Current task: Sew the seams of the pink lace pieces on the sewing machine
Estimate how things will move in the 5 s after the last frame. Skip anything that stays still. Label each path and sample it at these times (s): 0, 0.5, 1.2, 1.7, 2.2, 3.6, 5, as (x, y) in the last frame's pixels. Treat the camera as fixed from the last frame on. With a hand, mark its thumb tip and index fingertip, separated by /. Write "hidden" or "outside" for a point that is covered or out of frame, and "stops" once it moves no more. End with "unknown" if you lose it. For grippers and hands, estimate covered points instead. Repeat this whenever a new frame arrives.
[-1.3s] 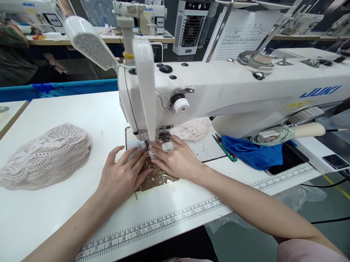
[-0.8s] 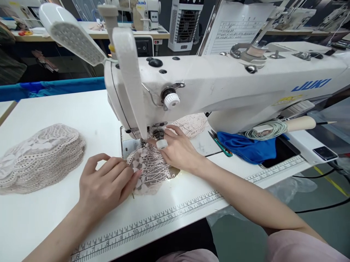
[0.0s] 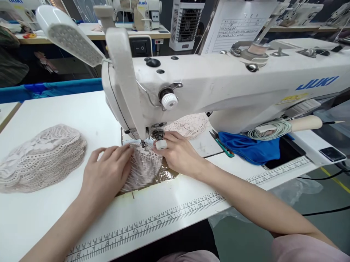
pink lace piece: (140, 164) (125, 149) (126, 150) (123, 151) (130, 154) (124, 150) (121, 147)
left hand: (129, 159)/(134, 147) (146, 166)/(144, 153) (146, 167)/(145, 153) (141, 171)/(143, 164) (148, 168)/(142, 151) (143, 161)/(148, 155) (139, 159)/(144, 151)
right hand: (165, 148)/(153, 151) (158, 154)/(150, 155) (157, 155)/(150, 151) (159, 153)/(150, 153) (150, 151)/(148, 153) (155, 157)/(154, 162) (153, 152)/(151, 158)

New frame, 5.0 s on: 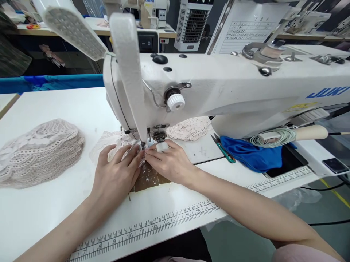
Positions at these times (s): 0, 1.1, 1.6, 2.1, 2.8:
pink lace piece: (120, 146) (118, 147) (118, 146) (118, 142) (116, 137)
left hand: (138, 160)/(144, 152) (137, 165)/(145, 158) (137, 168)/(144, 163) (138, 161)/(142, 153) (130, 155)/(131, 143)
right hand: (153, 154)/(151, 159) (158, 152)/(148, 153) (158, 155)/(147, 156) (157, 151)/(148, 153) (160, 151)/(147, 152)

